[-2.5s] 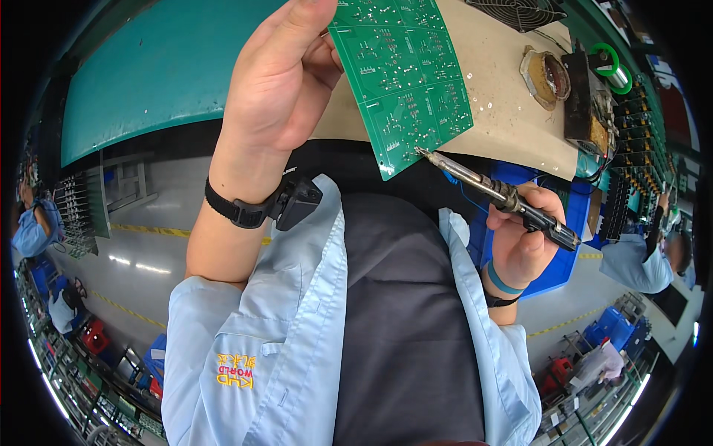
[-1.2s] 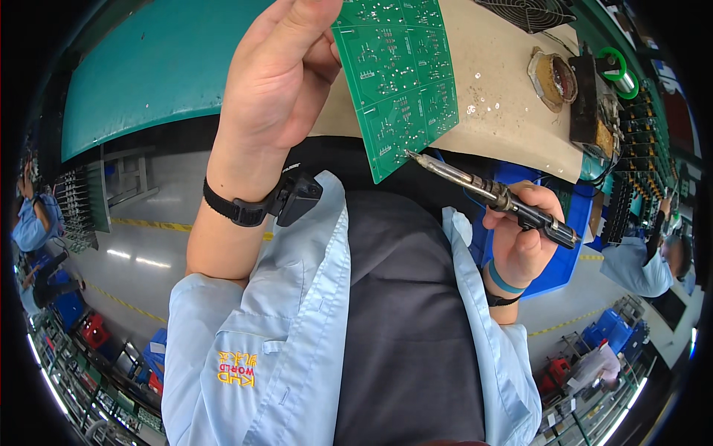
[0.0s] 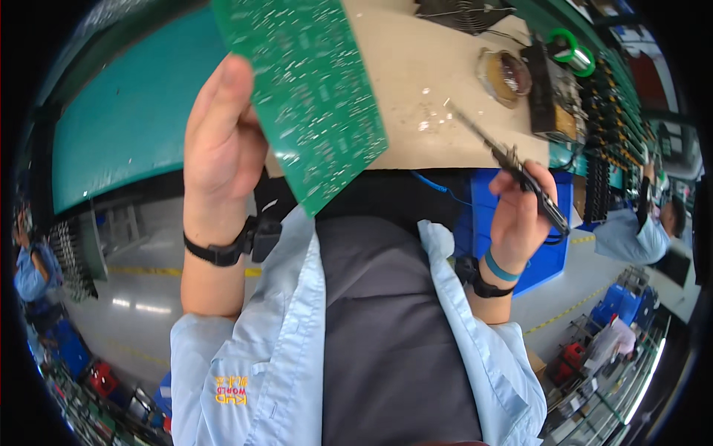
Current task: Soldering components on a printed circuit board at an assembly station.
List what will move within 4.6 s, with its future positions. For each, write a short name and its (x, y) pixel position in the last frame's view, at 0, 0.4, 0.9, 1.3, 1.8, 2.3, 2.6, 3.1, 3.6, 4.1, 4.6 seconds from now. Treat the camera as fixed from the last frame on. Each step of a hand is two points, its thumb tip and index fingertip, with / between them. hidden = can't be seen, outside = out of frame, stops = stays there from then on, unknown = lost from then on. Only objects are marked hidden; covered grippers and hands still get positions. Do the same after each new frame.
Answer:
green circuit board panel: (303, 78) (301, 65) (327, 86) (348, 94) (379, 109) (388, 120) (388, 121) (384, 122) (379, 125) (374, 125) (366, 123)
soldering iron: (513, 167) (536, 141) (538, 153) (493, 199) (479, 201) (479, 194) (477, 192) (477, 191) (474, 193) (470, 197) (469, 198)
left hand: (227, 58)/(277, 47) (230, 66)/(279, 50) (234, 75)/(297, 57) (257, 92)/(320, 58) (312, 151)/(351, 70) (323, 151)/(363, 71) (323, 151)/(366, 72) (324, 150)/(364, 71) (329, 151)/(367, 72) (331, 154)/(367, 70) (322, 149)/(360, 71)
right hand: (525, 198)/(525, 163) (531, 154)/(543, 142) (541, 187)/(552, 161) (516, 256)/(523, 189) (500, 260)/(506, 195) (511, 253)/(508, 187) (512, 255)/(508, 186) (513, 255)/(506, 184) (507, 257)/(500, 186) (503, 260)/(497, 189) (502, 257)/(495, 189)

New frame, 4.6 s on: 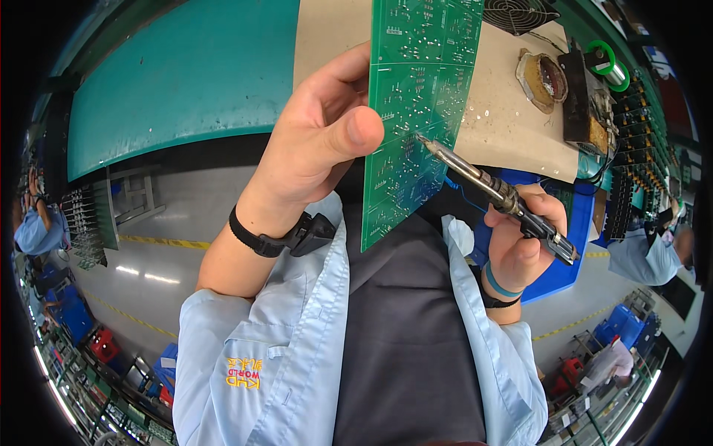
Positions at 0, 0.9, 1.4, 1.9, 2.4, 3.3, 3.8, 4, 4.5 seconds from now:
green circuit board panel: (417, 108) (413, 87) (443, 102) (455, 104) (461, 102) (460, 100) (395, 73) (386, 70) (363, 63)
soldering iron: (505, 198) (580, 149) (561, 189) (565, 186) (563, 181) (598, 163) (580, 147) (596, 159) (614, 184)
left hand: (375, 127)/(408, 55) (373, 142)/(397, 80) (420, 173)/(430, 85) (425, 208)/(440, 106) (429, 222)/(448, 117) (429, 222)/(447, 122) (373, 173)/(374, 95) unknown
right hand: (532, 263)/(530, 192) (578, 180)/(588, 160) (566, 252)/(578, 190) (561, 254)/(575, 186) (557, 252)/(568, 182) (591, 222)/(602, 181) (573, 167)/(579, 152) (594, 193)/(595, 163) (615, 233)/(615, 186)

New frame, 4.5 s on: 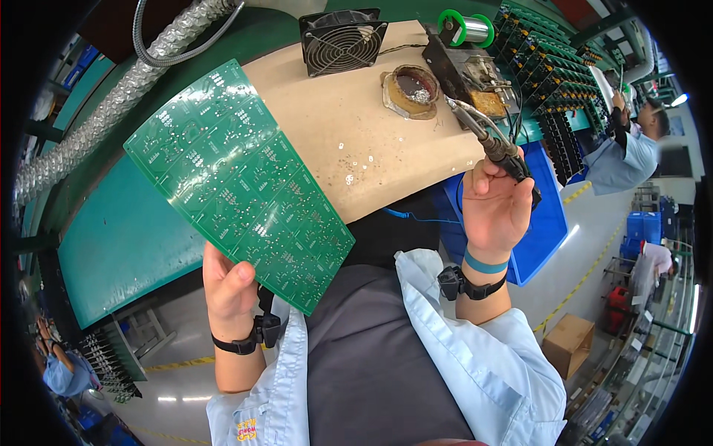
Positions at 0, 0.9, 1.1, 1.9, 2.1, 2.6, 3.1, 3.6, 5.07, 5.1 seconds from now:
green circuit board panel: (243, 190) (244, 202) (244, 202) (246, 203) (236, 198) (200, 218) (172, 222) (186, 251) (154, 238) (148, 242)
soldering iron: (499, 151) (542, 145) (554, 146) (538, 141) (477, 129) (463, 98) (434, 98) (427, 105) stops
left hand: (245, 268)/(237, 209) (232, 279)/(224, 226) (229, 280)/(223, 230) (239, 277)/(230, 228) (243, 269)/(231, 223) (203, 268)/(187, 218) (189, 273)/(168, 226) (147, 228)/(172, 161) (163, 277)/(160, 221) (159, 282)/(155, 225)
right hand: (536, 189)/(513, 145) (552, 166)/(533, 144) (560, 168)/(543, 144) (547, 174)/(530, 149) (502, 166)/(492, 134) (494, 130)/(467, 107) (467, 121)/(431, 98) (316, 274)/(297, 251) (377, 152)/(367, 149) (381, 149)/(372, 146)

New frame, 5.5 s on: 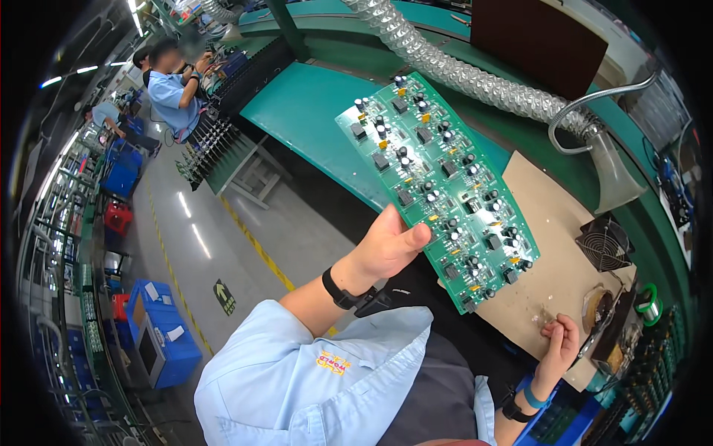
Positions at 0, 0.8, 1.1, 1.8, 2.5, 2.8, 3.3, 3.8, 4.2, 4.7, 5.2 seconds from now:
green circuit board panel: (443, 190) (458, 205) (465, 229) (462, 239) (459, 243) (468, 244) (463, 218) (443, 204) (431, 199) (411, 185) (450, 208)
left hand: (422, 225)/(445, 183) (434, 262)/(452, 208) (426, 267)/(440, 213) (424, 282)/(436, 213) (417, 272)/(431, 212) (425, 254)/(440, 205) (436, 221)/(447, 196) (434, 209)/(444, 193) (434, 208)/(441, 193) (427, 205)/(428, 185) (466, 271)/(469, 214)
right hand: (559, 324)/(559, 316) (557, 337)/(560, 326) (523, 425)/(570, 420) outside/(564, 441) outside/(558, 430) outside/(547, 417) (525, 380)/(552, 348) (526, 372)/(548, 341) (526, 364)/(548, 332) (528, 357)/(547, 328) (532, 336)/(542, 307)

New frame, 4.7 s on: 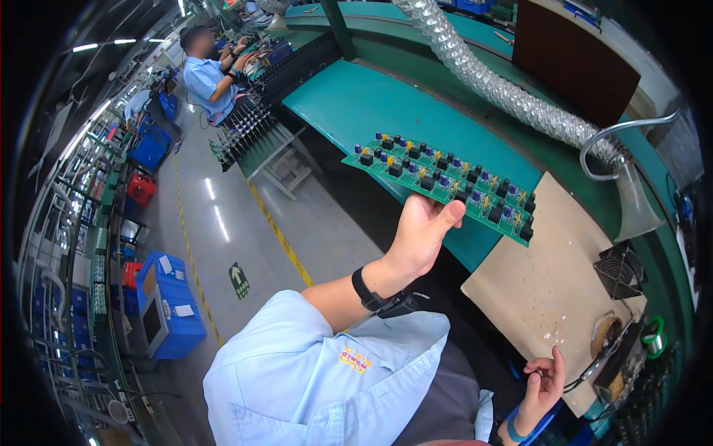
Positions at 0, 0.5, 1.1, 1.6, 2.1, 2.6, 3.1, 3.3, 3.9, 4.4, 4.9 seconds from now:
green circuit board panel: (446, 184) (483, 209) (525, 235) (537, 248) (522, 251) (523, 252) (510, 344) (515, 354) (525, 340) (568, 318) (587, 308)
left hand: (459, 205)/(461, 187) (490, 272)/(497, 219) (496, 314)/(528, 262) (495, 317)/(528, 279) (496, 298)/(522, 267) (492, 283)/(514, 256) (492, 342)/(514, 348) (497, 356)/(520, 367) (499, 316)/(534, 324) (472, 290)/(509, 264) (476, 278)/(505, 248)
right hand: (534, 372)/(557, 346) (541, 350)/(554, 323) (541, 350)/(546, 325) (541, 350)/(543, 331) (537, 350)/(539, 334) (526, 348)/(529, 335) (542, 378)/(541, 356) (548, 386)/(535, 357) (532, 387)/(535, 358) (543, 376)/(549, 356) (552, 382)/(557, 359)

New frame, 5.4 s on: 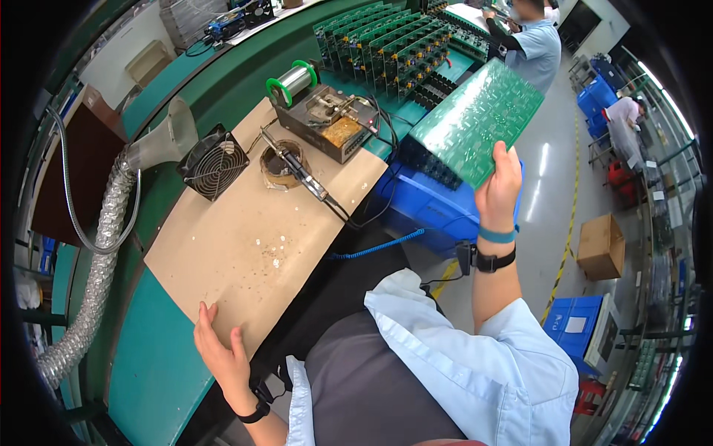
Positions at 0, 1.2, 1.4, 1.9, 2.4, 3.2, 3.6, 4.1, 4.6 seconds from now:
green circuit board panel: (477, 123) (447, 64) (438, 58) (437, 64) (435, 75) stops
left hand: (238, 327)/(202, 305) (232, 318)/(186, 306) (231, 319)/(184, 307) (231, 319)/(187, 306) (229, 319)/(190, 304) (235, 323)/(218, 307) (232, 319)/(220, 305) (226, 316)/(217, 305) (225, 316)/(217, 307)
right hand: (504, 142)/(492, 125) (453, 55)/(452, 74) (446, 48)/(444, 68) (442, 58)/(440, 60) (437, 128)/(441, 113) (460, 184)/(461, 174) (497, 198)/(499, 191) (508, 166)/(506, 164) (460, 163)/(462, 160)

